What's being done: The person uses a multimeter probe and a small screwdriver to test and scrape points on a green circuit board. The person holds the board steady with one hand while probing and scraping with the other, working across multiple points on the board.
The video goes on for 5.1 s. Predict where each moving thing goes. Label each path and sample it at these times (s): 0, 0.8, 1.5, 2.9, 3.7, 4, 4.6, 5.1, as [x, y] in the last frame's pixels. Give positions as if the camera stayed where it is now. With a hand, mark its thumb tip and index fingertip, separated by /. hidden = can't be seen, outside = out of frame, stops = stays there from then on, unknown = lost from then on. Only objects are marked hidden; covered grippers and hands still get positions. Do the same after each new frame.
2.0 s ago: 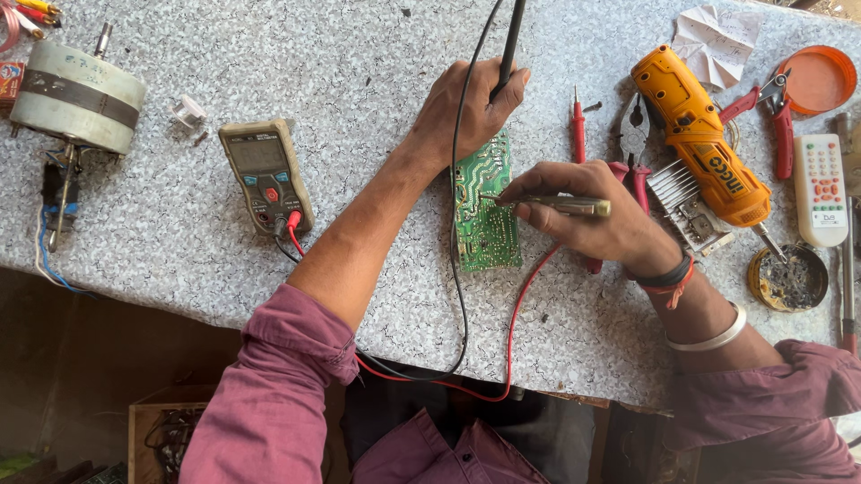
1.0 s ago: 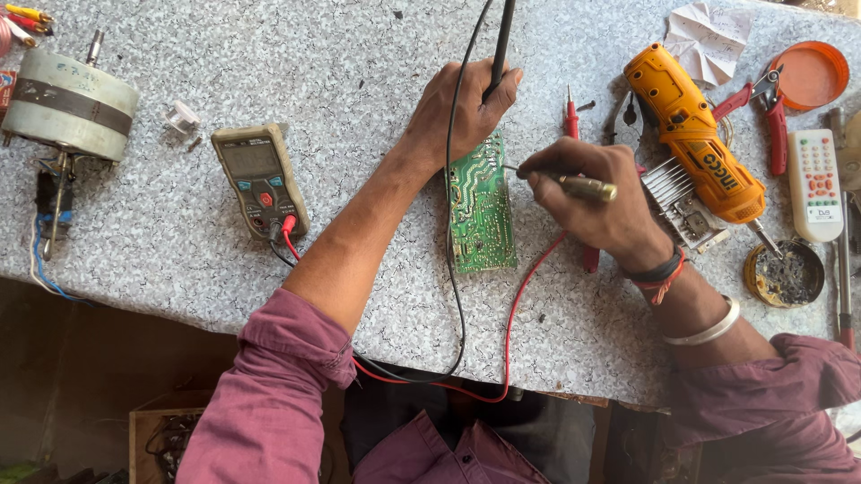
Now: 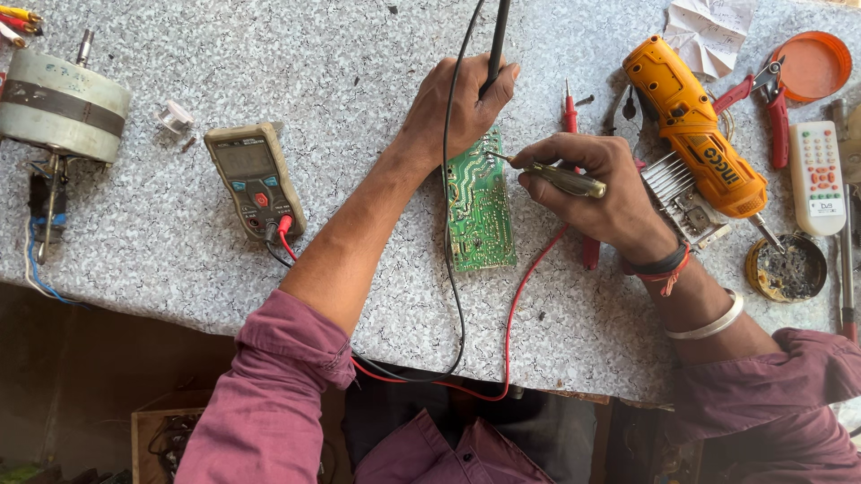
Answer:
small screwdriver with translucent handle: [549, 173] [558, 158] [563, 157] [559, 159] stops
right hand: [524, 186]/[519, 163] [523, 169]/[512, 152] [534, 164]/[524, 153] [531, 168]/[523, 157] [533, 172]/[522, 161] [535, 167]/[524, 157] [531, 170]/[521, 160] [525, 175]/[515, 168]

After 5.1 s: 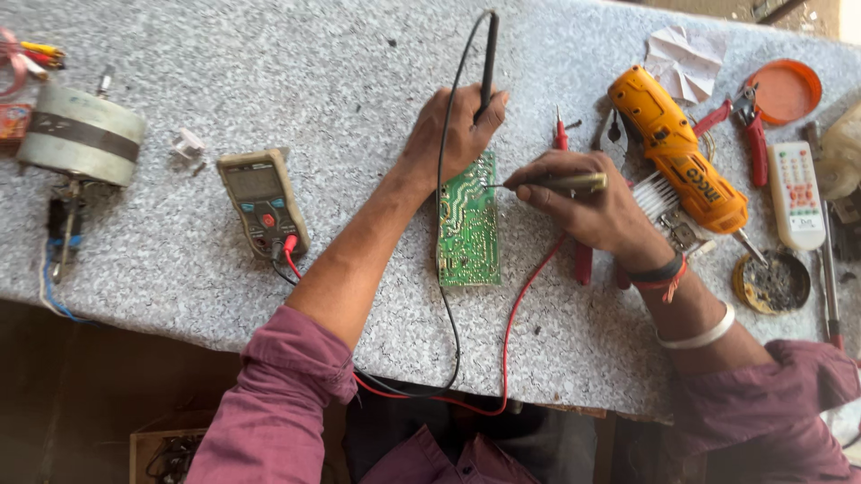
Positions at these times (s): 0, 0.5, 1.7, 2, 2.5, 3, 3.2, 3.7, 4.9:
small screwdriver with translucent handle: [552, 183] [549, 179] [535, 177] [538, 184] [535, 187] [534, 185] [555, 184] [527, 188] [523, 186]
black multimeter probe: [488, 66] [487, 67] [473, 84] [476, 85] [478, 84] [477, 83] [474, 82] stops
green circuit board: [468, 221] [466, 221] [454, 230] [457, 227] [458, 227] [458, 227] [457, 227] stops
left hand: [507, 97]/[488, 123] [504, 99]/[488, 117] [497, 106]/[474, 127] [495, 108]/[473, 131] [498, 106]/[477, 128] [497, 104]/[476, 127] [495, 106]/[474, 129] [493, 103]/[470, 127] [490, 103]/[462, 133]
right hand: [520, 194]/[510, 188] [521, 192]/[508, 177] [511, 188]/[497, 177] [517, 196]/[500, 192] [509, 201]/[501, 194] [509, 199]/[501, 193] [523, 193]/[510, 188] [505, 201]/[494, 190] [494, 191]/[491, 188]

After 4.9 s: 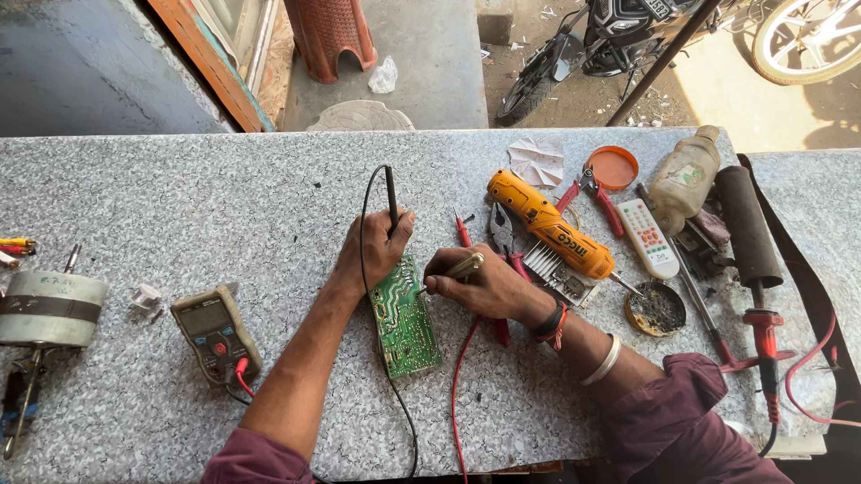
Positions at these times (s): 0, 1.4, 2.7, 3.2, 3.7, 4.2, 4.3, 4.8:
small screwdriver with translucent handle: [453, 273] [474, 267] [484, 271] [478, 269] [474, 279] [478, 272] [477, 267] [467, 277]
black multimeter probe: [391, 199] [408, 192] [412, 192] stops
green circuit board: [402, 320] [418, 319] [421, 318] stops
left hand: [412, 213]/[396, 240] [427, 212]/[421, 228] [429, 212]/[419, 230] [431, 212]/[419, 232] [431, 212]/[422, 228] stops
right hand: [429, 283]/[428, 280] [446, 278]/[441, 270] [461, 282]/[455, 285] [453, 279]/[444, 276] [450, 292]/[440, 287] [456, 285]/[445, 280] [452, 278]/[443, 270] [447, 291]/[429, 275]

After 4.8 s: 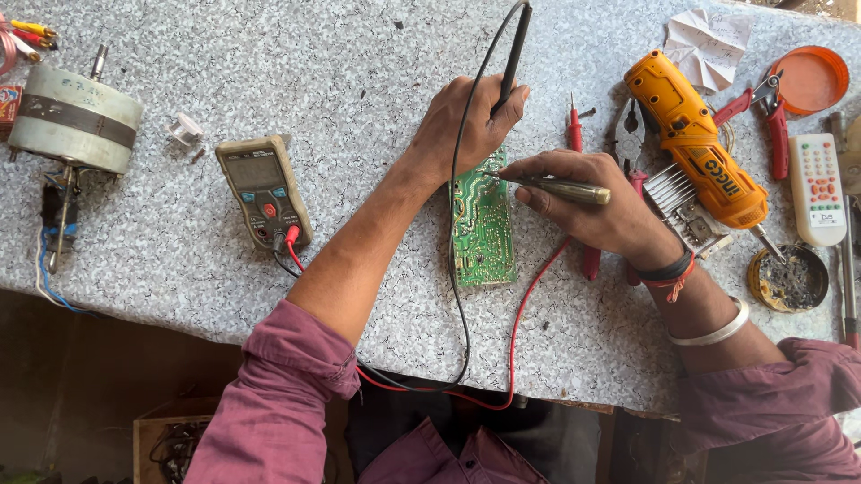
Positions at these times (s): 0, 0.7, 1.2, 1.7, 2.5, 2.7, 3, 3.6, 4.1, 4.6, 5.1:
left hand: [526, 97]/[509, 106] [524, 94]/[503, 112] [521, 96]/[504, 96] [516, 90]/[493, 115] stops
right hand: [522, 197]/[505, 174] [524, 184]/[513, 163] [526, 182]/[513, 164] [520, 178]/[508, 162] [513, 191]/[498, 171] [525, 182]/[511, 168] [518, 187]/[505, 170] [533, 182]/[519, 168] [526, 181]/[513, 170] [533, 183]/[518, 171] [527, 187]/[511, 173]

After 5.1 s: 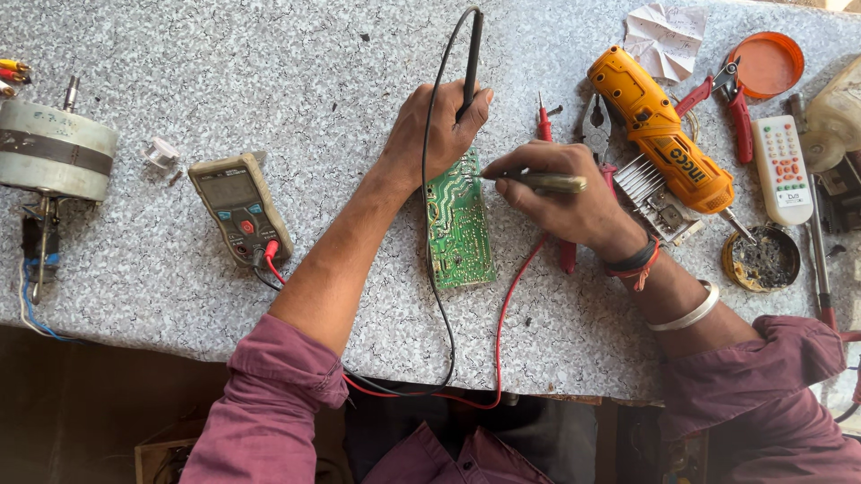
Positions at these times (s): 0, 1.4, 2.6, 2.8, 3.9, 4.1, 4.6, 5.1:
small screwdriver with translucent handle: [533, 180] [477, 179] [479, 179] [480, 179] [482, 182] [484, 182] [492, 185] [511, 185]
black multimeter probe: [472, 65] [413, 64] [416, 67] [415, 66] [419, 65] [421, 65] [430, 68] [452, 70]
green circuit board: [459, 223] [412, 219] [414, 219] [414, 219] [417, 220] [420, 221] [426, 225] [443, 223]
left hand: [492, 93]/[470, 119] [443, 91]/[419, 121] [445, 93]/[419, 121] [446, 91]/[417, 120] [447, 92]/[421, 122] [450, 93]/[423, 122] [457, 93]/[433, 118] [472, 96]/[450, 124]
right hand: [505, 188]/[489, 174] [460, 193]/[448, 173] [462, 191]/[449, 175] [462, 192]/[449, 176] [463, 194]/[450, 177] [466, 196]/[452, 178] [474, 197]/[460, 177] [492, 197]/[472, 177]

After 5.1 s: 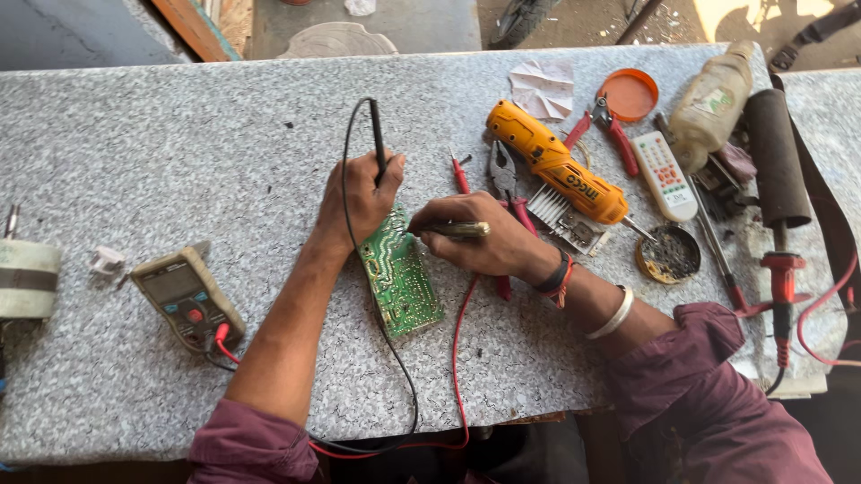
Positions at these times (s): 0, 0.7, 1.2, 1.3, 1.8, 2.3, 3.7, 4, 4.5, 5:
small screwdriver with translucent handle: [449, 229] [461, 227] [486, 212] [491, 204] [490, 206] [457, 227] [469, 221] [471, 217] stops
black multimeter probe: [378, 138] [391, 136] [418, 110] [423, 109] [427, 110] [390, 137] [400, 129] stops
green circuit board: [398, 274] [409, 274] [434, 259] [440, 254] [440, 255] [409, 275] [418, 269] stops
left hand: [401, 157]/[387, 184] [411, 154]/[399, 177] [439, 142]/[430, 155] [445, 137]/[437, 143] [446, 139]/[436, 143] [413, 154]/[400, 178] [420, 151]/[409, 166] [421, 153]/[410, 167] [421, 151]/[410, 168] [420, 152]/[408, 175]
right hand: [435, 242]/[413, 228] [442, 236]/[421, 228] [467, 224]/[446, 215] [469, 217]/[452, 209] [471, 218]/[454, 212] [441, 240]/[421, 226] [445, 231]/[433, 224] [443, 225]/[432, 221] [446, 225]/[436, 217] [445, 223]/[436, 215]

